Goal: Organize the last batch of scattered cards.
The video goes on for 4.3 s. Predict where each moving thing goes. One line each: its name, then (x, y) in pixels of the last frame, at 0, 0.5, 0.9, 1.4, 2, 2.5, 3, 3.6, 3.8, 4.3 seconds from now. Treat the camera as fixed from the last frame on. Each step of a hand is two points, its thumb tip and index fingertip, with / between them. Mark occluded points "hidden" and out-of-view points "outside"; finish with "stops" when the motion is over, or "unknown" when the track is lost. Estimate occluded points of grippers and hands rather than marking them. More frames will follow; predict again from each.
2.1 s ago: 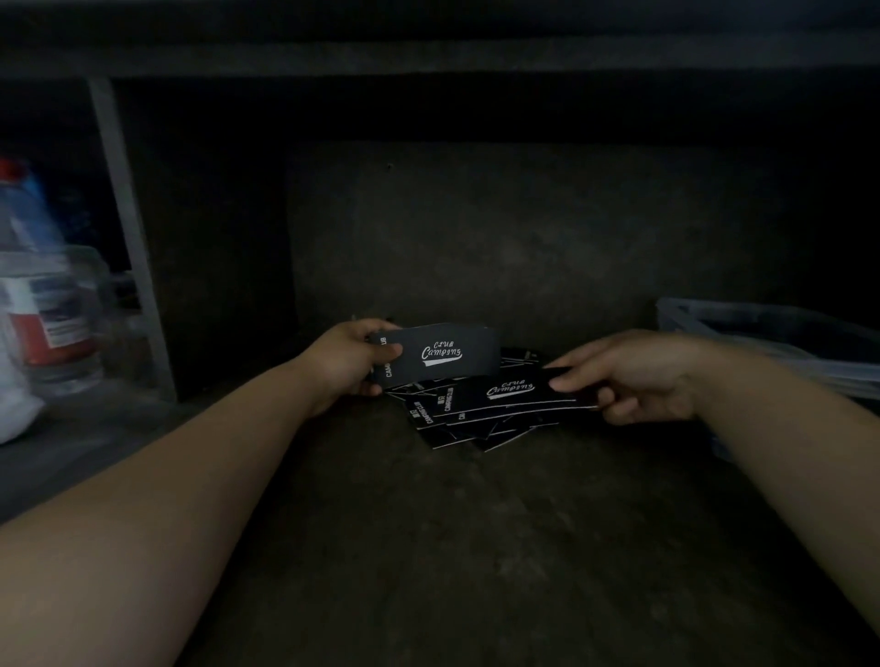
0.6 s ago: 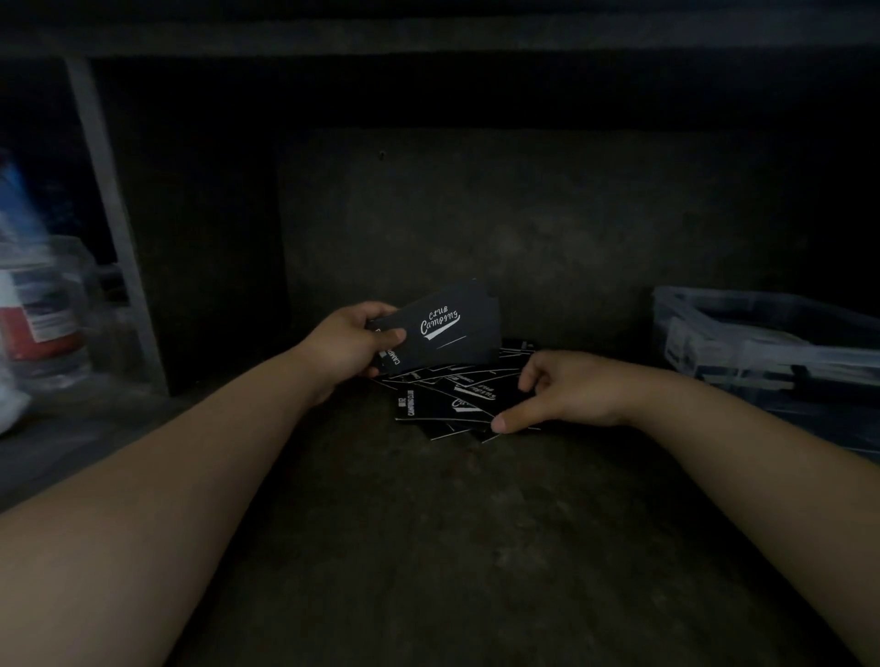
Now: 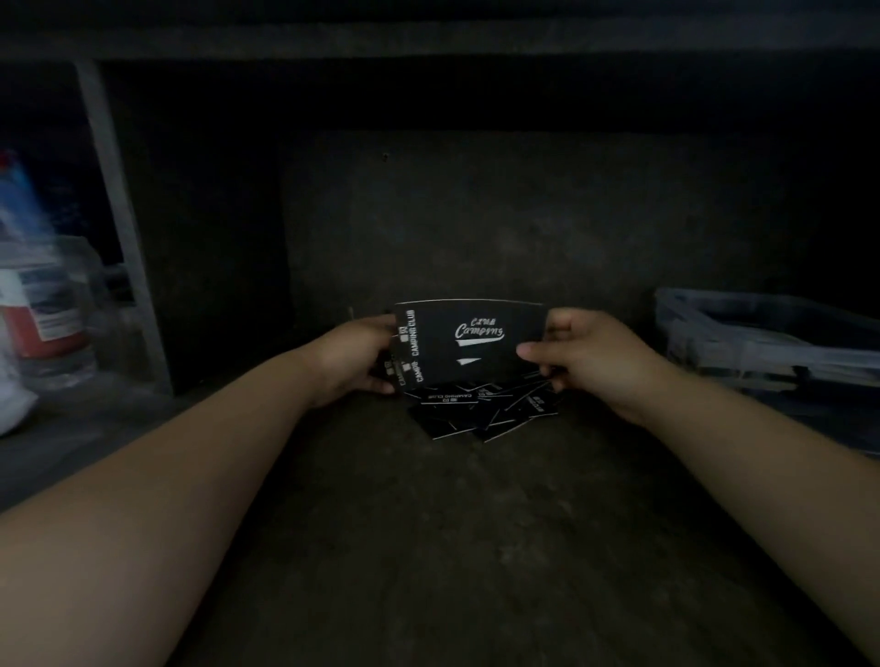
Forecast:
stack of black cards: (447, 358) (436, 324) (428, 316) (426, 317) (427, 314) (399, 309) (394, 317) (396, 318) (388, 313) (391, 307)
stack of black cards: hidden hidden hidden hidden hidden hidden hidden (466, 380) (481, 385) (518, 381)
left hand: (403, 333)/(429, 333) (409, 326)/(410, 308) (401, 318)/(400, 300) (401, 319)/(401, 303) (401, 316)/(399, 299) (376, 314)/(371, 300) (374, 324)/(367, 311) (376, 324)/(368, 310) (369, 316)/(360, 303) (369, 310)/(361, 296)
right hand: (518, 354)/(512, 338) (495, 380)/(511, 340) (485, 381)/(495, 373) (500, 377)/(517, 350) (507, 392)/(508, 355) (499, 390)/(489, 375) (482, 404)/(471, 381) (462, 397)/(465, 353) (482, 404)/(475, 359) (525, 413)/(498, 350)

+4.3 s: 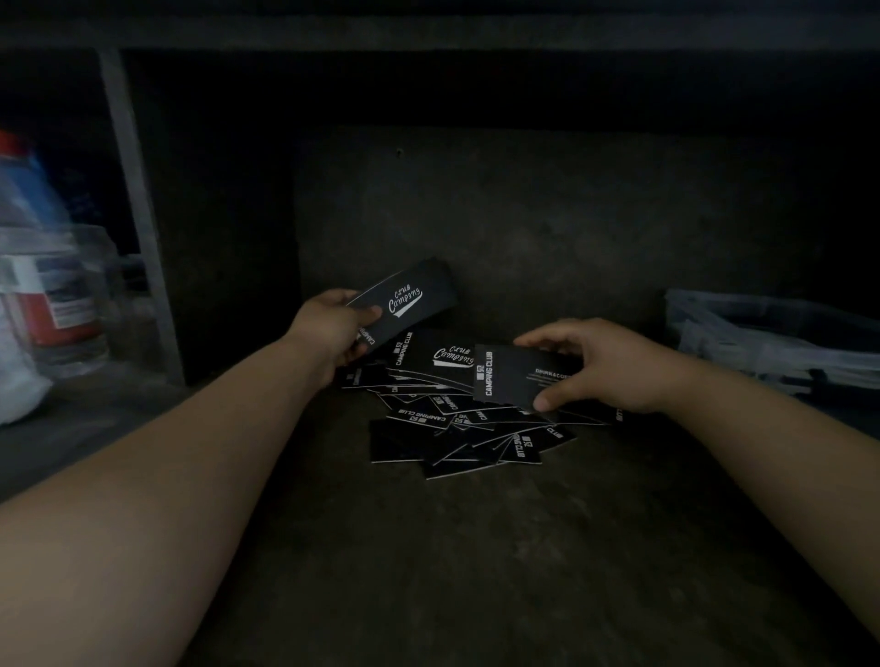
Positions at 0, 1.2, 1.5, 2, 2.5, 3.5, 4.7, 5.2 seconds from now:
stack of black cards: (403, 303) (322, 334) stops
stack of black cards: (529, 378) (485, 353) (494, 358) (484, 356) (509, 333) (521, 327) (538, 335) (485, 358)
few black printed cards: hidden hidden hidden hidden (437, 366) (434, 364) (497, 316) (495, 307)
left hand: (380, 305)/(372, 291) (460, 329)/(454, 331) (447, 352)/(449, 335) (460, 361)/(466, 340) (441, 394)/(432, 360) (417, 400)/(413, 362) (450, 351)/(437, 310) (458, 350)/(444, 279)
right hand: (536, 410)/(510, 347) (528, 364)/(527, 328) (542, 379)/(586, 352) (512, 366)/(523, 333) (540, 347)/(547, 331) (552, 336)/(560, 322) (534, 350)/(539, 334) (517, 366)/(513, 344)

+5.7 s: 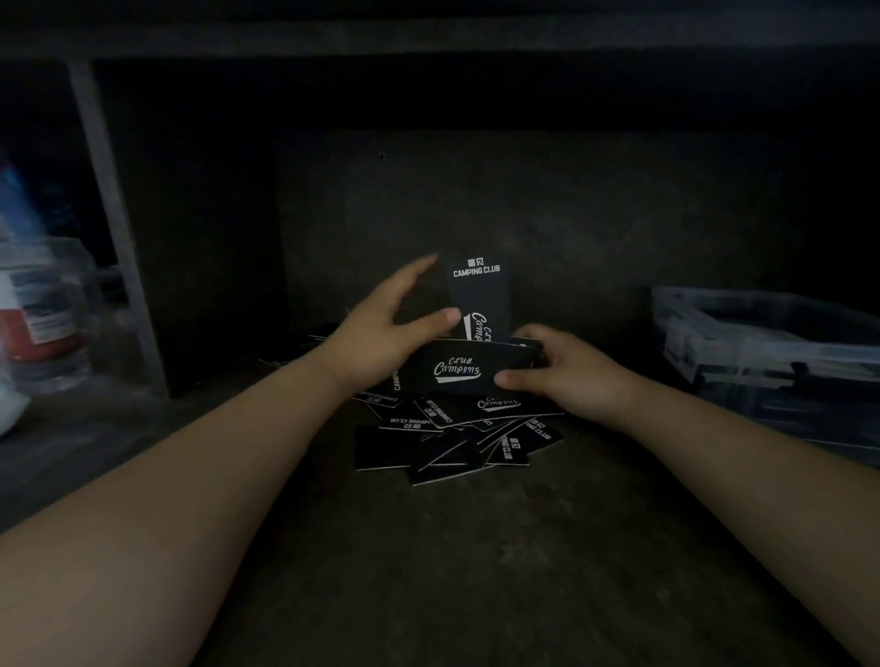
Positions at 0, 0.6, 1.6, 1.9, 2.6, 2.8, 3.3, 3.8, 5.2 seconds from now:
stack of black cards: (465, 366) (463, 359) (470, 356) (468, 363) (441, 357) (460, 358) (433, 328) (435, 333) (442, 347)
few black printed cards: (478, 303) (408, 315) hidden hidden hidden hidden hidden hidden hidden
black printed card: (492, 406) (492, 406) (490, 408) (491, 410) (491, 356) hidden hidden hidden hidden
black printed card: hidden hidden hidden hidden hidden hidden (468, 404) (464, 365) (453, 346)
left hand: (461, 317)/(440, 254) (384, 291)/(380, 279) (428, 359)/(439, 309) (421, 374)/(449, 328) (406, 314)/(434, 326) (424, 365)/(437, 327) (397, 341)/(408, 304) (400, 347)/(411, 310) (406, 350)/(419, 320)
right hand: (493, 383)/(497, 353) (502, 377)/(502, 342) (530, 410)/(535, 366) (536, 427)/(540, 391) (518, 372)/(519, 342) (506, 374)/(510, 340) (458, 438)/(443, 386) (491, 370)/(473, 367) (454, 395)/(492, 379)

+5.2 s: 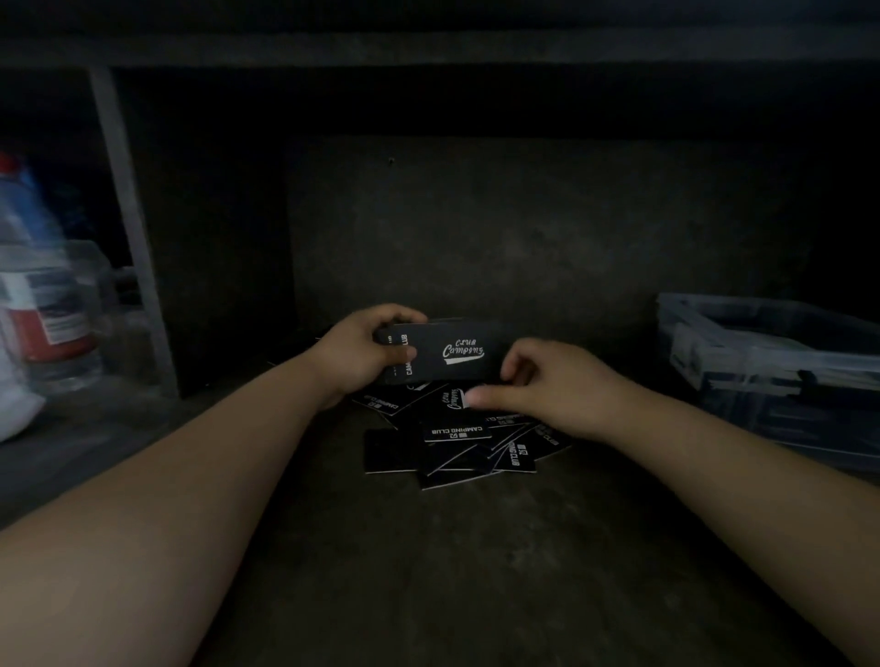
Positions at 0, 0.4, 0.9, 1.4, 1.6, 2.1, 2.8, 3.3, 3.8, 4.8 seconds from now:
stack of black cards: (450, 351) (441, 335) (439, 328) (457, 363) (449, 366) (465, 367) (440, 336) (449, 352) (450, 355) (422, 362)
few black printed cards: (457, 410) (480, 395) (512, 369) (523, 326) (518, 337) (478, 368) hidden hidden hidden hidden
few black printed cards: hidden hidden hidden hidden hidden hidden (485, 418) (486, 418) (483, 402) (495, 349)
left hand: (413, 353)/(427, 324) (405, 341)/(411, 310) (402, 335)/(407, 303) (426, 372)/(448, 334) (423, 325)/(447, 334) (440, 371)/(444, 335) (412, 343)/(412, 310) (421, 358)/(427, 321) (425, 361)/(435, 328) (441, 350)/(441, 334)
right hand: (463, 399)/(500, 384) (484, 417)/(519, 378) (528, 382)/(538, 362) (515, 363)/(515, 355) (528, 401)/(546, 395) (521, 370)/(538, 372) (482, 444)/(471, 375) (478, 437)/(465, 396) (498, 411)/(458, 383) (517, 379)/(515, 366)

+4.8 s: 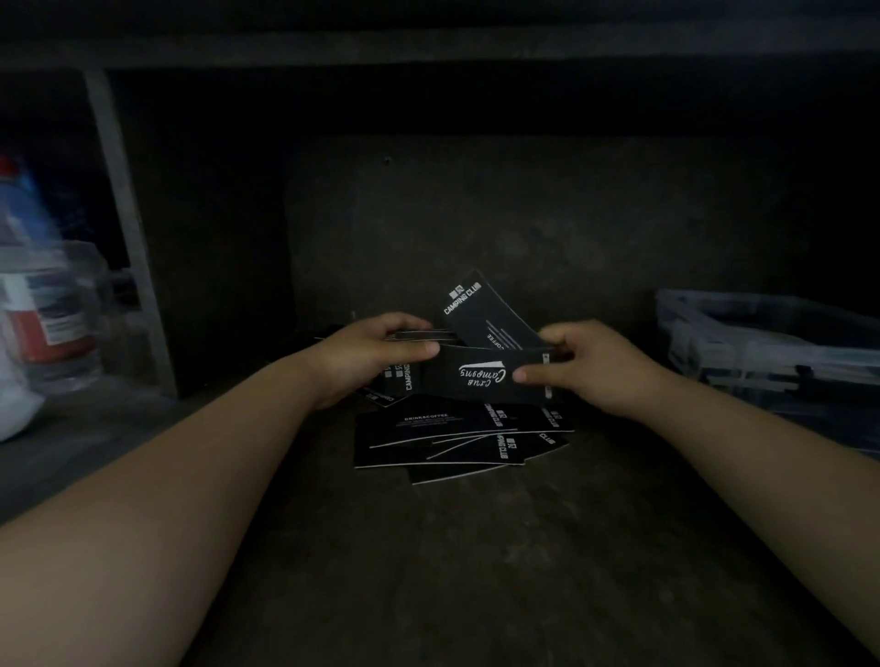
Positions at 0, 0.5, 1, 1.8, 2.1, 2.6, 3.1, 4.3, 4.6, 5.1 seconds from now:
stack of black cards: (419, 360) (426, 367) (439, 365) (403, 368) (433, 364) (470, 365) (499, 360) (534, 338) (531, 342) (541, 335)
few black printed cards: (492, 347) (534, 339) (516, 341) (479, 351) (482, 362) hidden hidden hidden hidden hidden
few black printed cards: hidden hidden hidden hidden hidden hidden (402, 366) (433, 372) (436, 373) (422, 323)
left hand: (437, 348)/(438, 333) (440, 345)/(441, 332) (424, 324)/(437, 331) (407, 301)/(430, 330) (442, 335)/(441, 334) (452, 379)/(454, 332) (402, 333)/(382, 333) (436, 393)/(410, 380) (431, 386)/(432, 359) (394, 312)/(404, 303)
right hand: (514, 377)/(512, 363) (552, 289)/(545, 280) (503, 404)/(509, 382) (511, 361)/(513, 344) (508, 377)/(516, 354) (493, 396)/(505, 353) (529, 368)/(544, 341) (555, 342)/(577, 328) (553, 342)/(574, 330) (565, 333)/(589, 324)

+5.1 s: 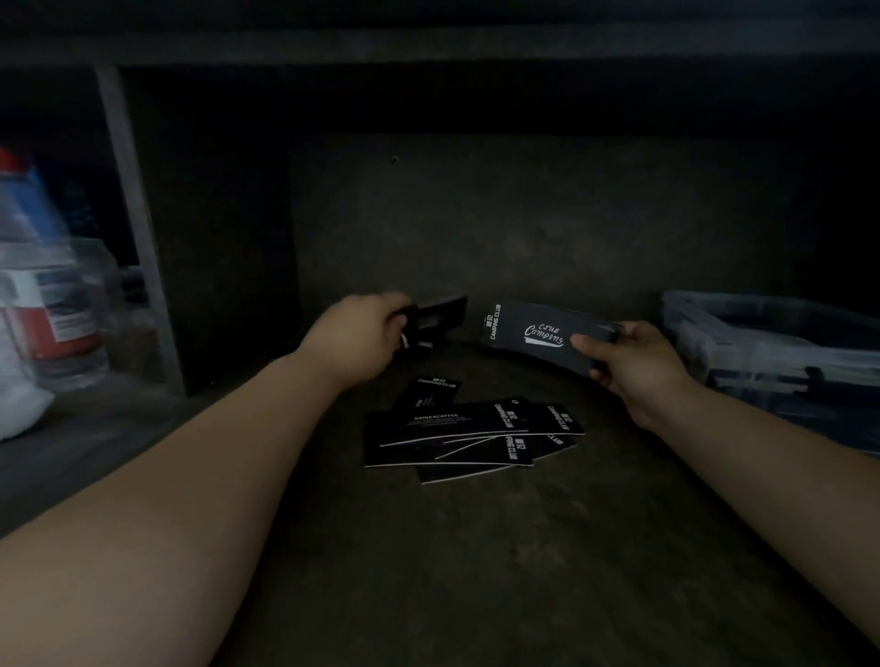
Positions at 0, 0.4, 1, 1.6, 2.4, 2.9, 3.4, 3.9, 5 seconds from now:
stack of black cards: (547, 336) (526, 349) (514, 352) (498, 363) (476, 365) (462, 359) (442, 359) (431, 363) (447, 363)
few black printed cards: (429, 322) (431, 336) (446, 364) (469, 332) hidden hidden hidden hidden hidden
few black printed cards: (478, 419) (478, 419) (478, 419) (478, 419) (478, 419) (463, 428) (516, 371) (524, 345) (525, 331)
left hand: (401, 311)/(411, 302) (398, 313)/(406, 310) (411, 357)/(419, 344) (411, 307)/(427, 314) (451, 377)/(458, 330) (435, 361)/(444, 333) (430, 359)/(442, 334) (427, 369)/(440, 334) (417, 310)/(442, 336)
right hand: (571, 334)/(595, 325) (542, 349)/(560, 330) (531, 362)/(542, 340) (539, 358)/(540, 336) (506, 376)/(510, 342) (480, 444)/(457, 395) (510, 355)/(502, 360) (538, 336)/(544, 335) (539, 378)/(531, 370)

